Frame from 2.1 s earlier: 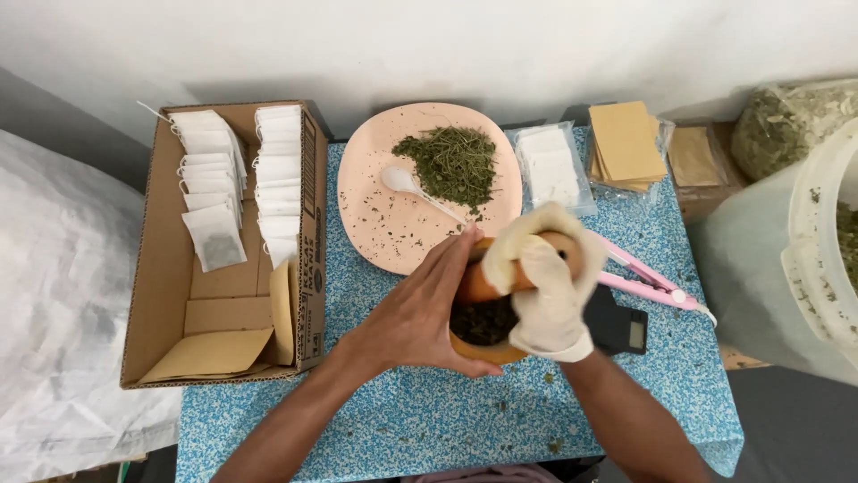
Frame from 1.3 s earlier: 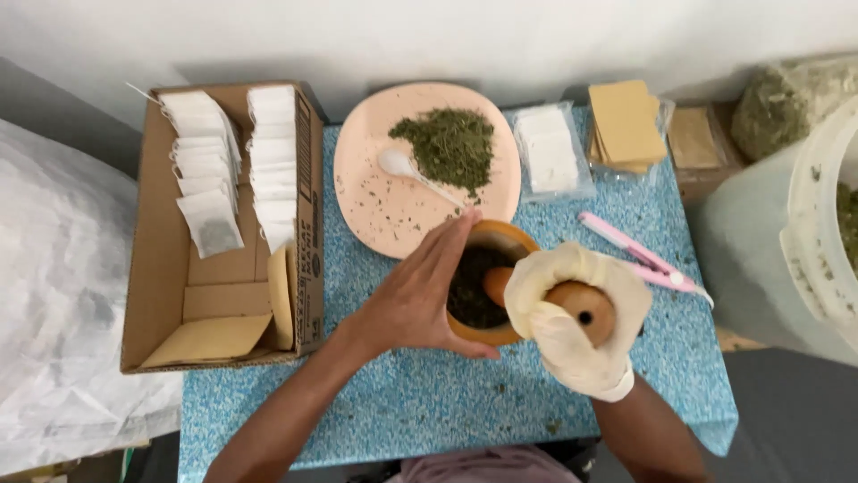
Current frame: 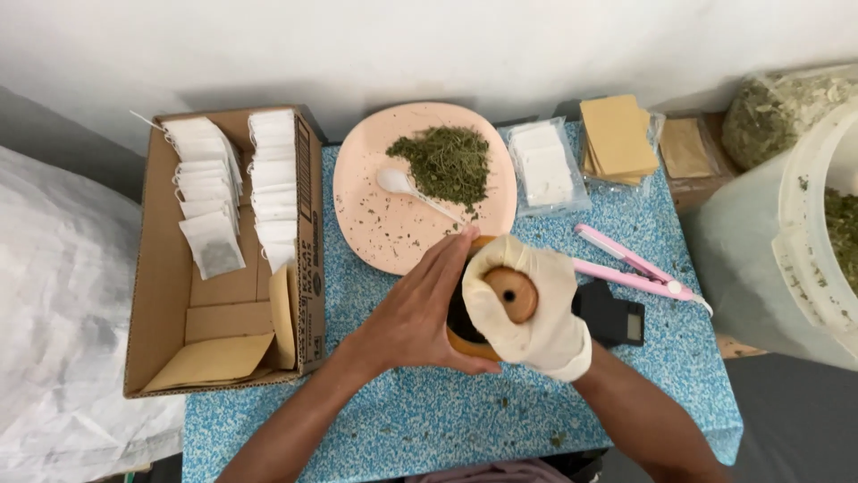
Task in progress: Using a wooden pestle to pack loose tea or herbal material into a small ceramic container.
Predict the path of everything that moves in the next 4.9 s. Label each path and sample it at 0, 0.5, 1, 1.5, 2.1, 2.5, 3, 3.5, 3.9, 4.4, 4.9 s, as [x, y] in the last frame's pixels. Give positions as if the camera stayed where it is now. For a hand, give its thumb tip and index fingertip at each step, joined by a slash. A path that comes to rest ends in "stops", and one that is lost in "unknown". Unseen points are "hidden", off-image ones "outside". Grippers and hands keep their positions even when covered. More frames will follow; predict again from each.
wooden pestle: [505, 294] [511, 275] [521, 266] [538, 285] [560, 281] [564, 285] [521, 267] [544, 280] [500, 285] [548, 277] [525, 288]
right hand: [473, 276]/[472, 278] [515, 241]/[503, 259] [502, 227]/[507, 261] [513, 265]/[498, 287] [549, 266]/[535, 288] [544, 267]/[538, 292] [509, 244]/[502, 253] [557, 268]/[535, 274] [517, 254]/[497, 267] [579, 257]/[578, 253] [545, 250]/[542, 264]

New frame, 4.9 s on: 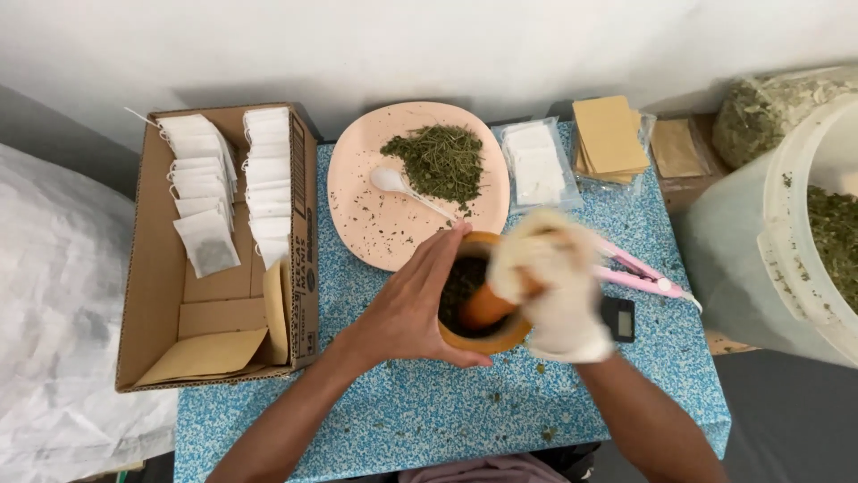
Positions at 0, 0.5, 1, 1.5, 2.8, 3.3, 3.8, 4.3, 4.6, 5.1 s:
wooden pestle: [515, 284] [570, 292] [542, 289] [555, 318] [515, 277] [526, 287] [513, 285] [508, 283] [513, 288] [520, 299]
right hand: [533, 247]/[531, 261] [582, 278]/[577, 283] [538, 272]/[523, 286] [547, 330]/[538, 333] [497, 273]/[490, 285] [519, 289]/[507, 289] [496, 275]/[492, 294] [478, 273]/[474, 286] [505, 279]/[492, 298] [511, 283]/[501, 293]

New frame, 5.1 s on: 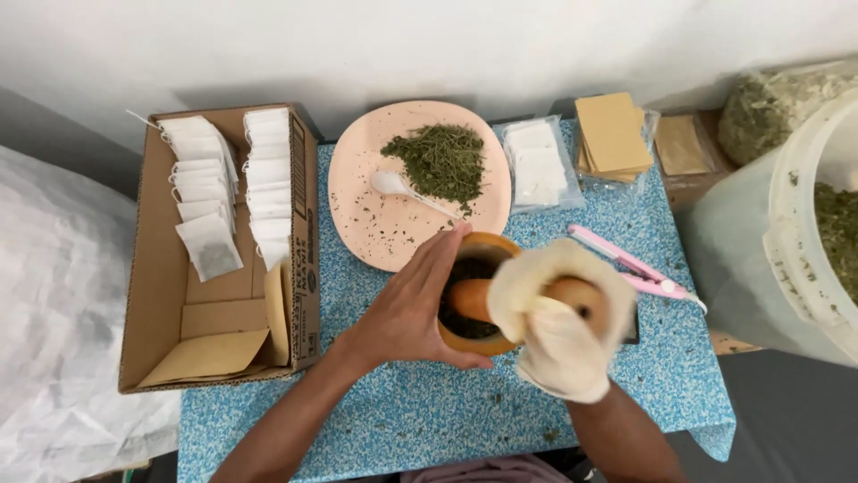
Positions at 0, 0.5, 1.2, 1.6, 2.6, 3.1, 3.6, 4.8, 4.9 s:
wooden pestle: [526, 303] [500, 300] [513, 275] [536, 285] [547, 303] [520, 277] [538, 279] [546, 316] [505, 309]
right hand: [516, 287]/[507, 296] [504, 286]/[502, 293] [495, 247]/[491, 270] [526, 247]/[514, 262] [512, 268]/[505, 285] [498, 245]/[495, 264] [507, 255]/[501, 273] [537, 311]/[519, 311] [516, 290]/[499, 299]

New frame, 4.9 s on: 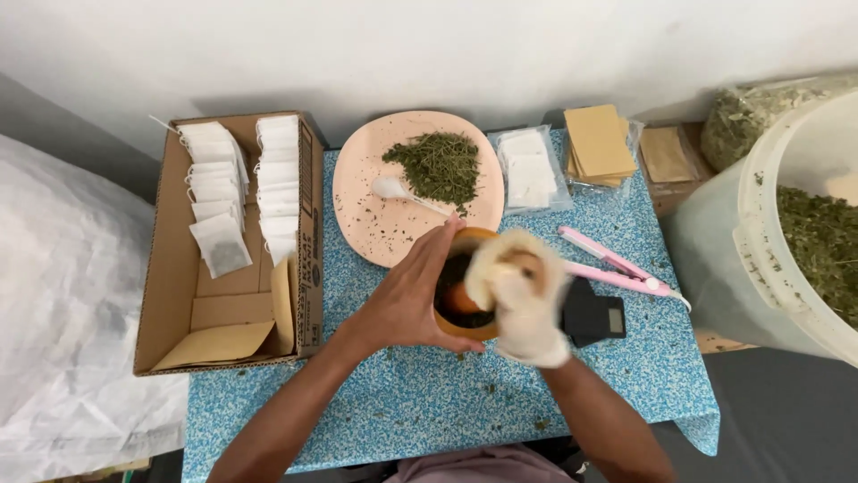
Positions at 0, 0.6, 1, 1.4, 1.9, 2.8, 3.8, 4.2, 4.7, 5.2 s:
wooden pestle: [495, 283] [540, 281] [521, 274] [505, 272] [487, 245] [497, 244] [494, 246] [495, 266] [489, 241] [493, 259]
right hand: [503, 264]/[490, 277] [548, 266]/[533, 274] [498, 256]/[494, 270] [474, 252]/[479, 250] [520, 179]/[505, 207] [458, 233]/[465, 246] [479, 220]/[478, 243] [464, 288]/[471, 298] [470, 218]/[461, 241] [464, 254]/[473, 274]

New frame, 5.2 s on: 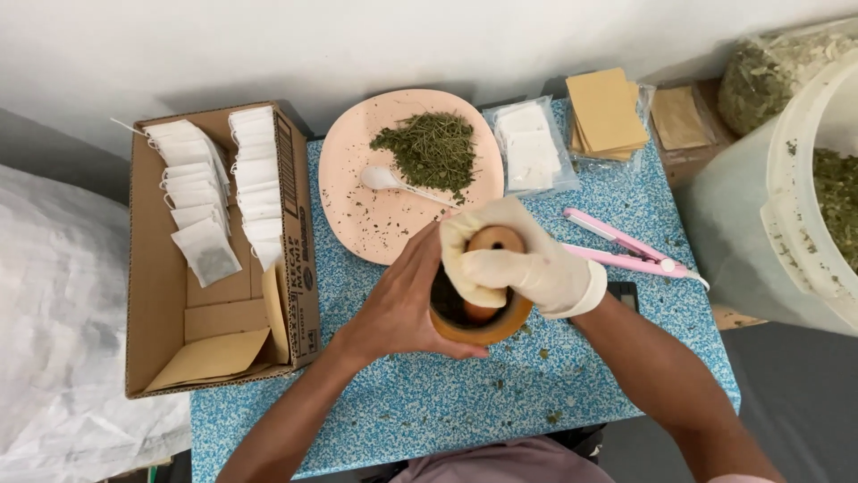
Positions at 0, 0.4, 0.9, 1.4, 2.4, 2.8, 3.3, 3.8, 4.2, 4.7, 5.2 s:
wooden pestle: [489, 272] [479, 277] [462, 277] [482, 282] [470, 290] [489, 289] [530, 259] [506, 248] [501, 267] [520, 253] [511, 258]
left hand: [489, 364]/[456, 224] [493, 361]/[463, 233] [490, 363]/[462, 241] [489, 365]/[454, 224] [488, 362]/[453, 217] [506, 372]/[453, 224] [474, 362]/[471, 222] [472, 351]/[464, 221] stops
right hand: [456, 270]/[468, 288] [434, 292]/[450, 299] [414, 292]/[418, 286] [441, 297]/[456, 308] [423, 304]/[419, 286] [458, 260]/[458, 285] [522, 209]/[507, 240] [538, 188]/[515, 214] [522, 203]/[504, 231] [524, 207]/[503, 230] [522, 213]/[499, 237]

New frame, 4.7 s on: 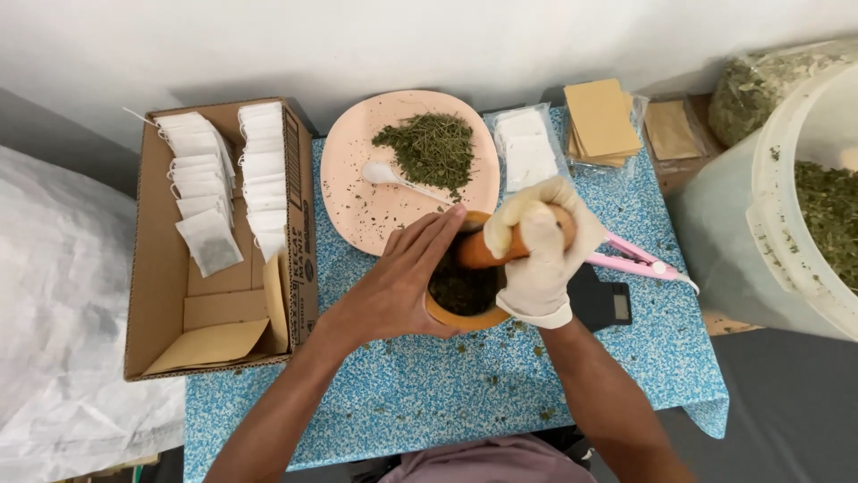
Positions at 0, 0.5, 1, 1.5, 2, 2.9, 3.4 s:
wooden pestle: [515, 239] [506, 242] [502, 258] [497, 224] [492, 248] [501, 225] [485, 256]
left hand: [467, 336]/[463, 213] [468, 337]/[465, 213] [464, 345]/[464, 215] [487, 336]/[468, 213] [487, 327]/[455, 211] [484, 354]/[466, 205] [476, 352]/[461, 214]
right hand: [519, 194]/[499, 217] [517, 198]/[495, 223] [500, 214]/[487, 243] [532, 165]/[507, 196] [505, 184]/[490, 218] [494, 181]/[475, 209] [446, 225]/[453, 254]

